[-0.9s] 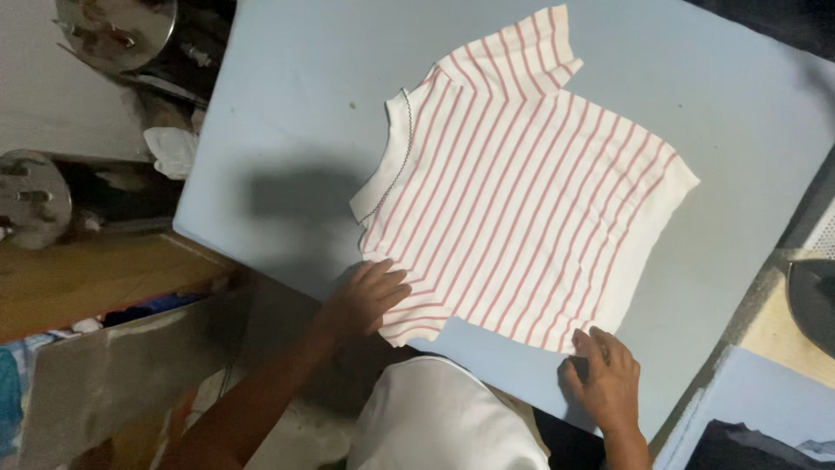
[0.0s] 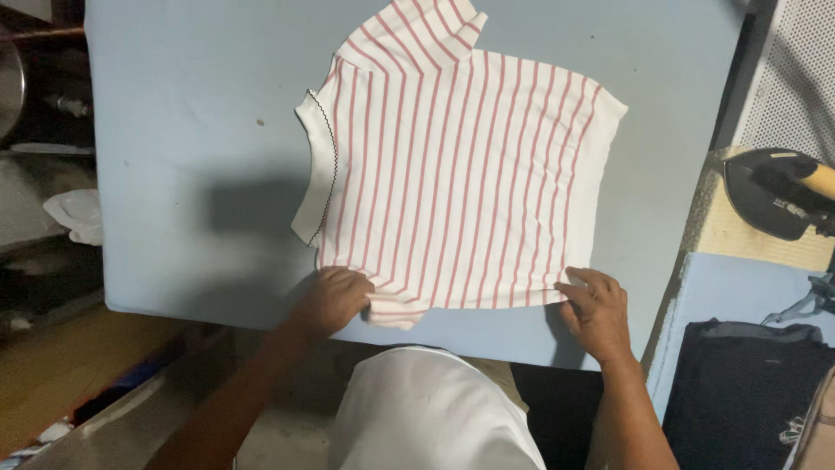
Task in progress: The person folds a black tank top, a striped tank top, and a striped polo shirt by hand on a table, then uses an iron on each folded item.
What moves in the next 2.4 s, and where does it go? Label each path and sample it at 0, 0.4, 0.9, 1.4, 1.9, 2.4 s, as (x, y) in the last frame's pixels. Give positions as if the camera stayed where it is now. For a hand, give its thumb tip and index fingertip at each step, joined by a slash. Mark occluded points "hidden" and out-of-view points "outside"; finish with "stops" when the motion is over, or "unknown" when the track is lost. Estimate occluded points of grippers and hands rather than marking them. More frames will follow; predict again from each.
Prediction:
white polo shirt with pink stripes: (459, 176) (465, 145) (450, 143) (456, 144) (454, 143) (433, 139)
left hand: (367, 295)/(370, 290) (375, 141)/(359, 159) (293, 195)/(283, 190) (320, 207)/(308, 209) (314, 210)/(301, 202) (304, 231)/(293, 222)
right hand: (567, 303)/(560, 287) (592, 207)/(597, 196) (577, 221)/(605, 199) (573, 225)/(612, 193) (548, 209)/(573, 180) (344, 226)/(330, 195)

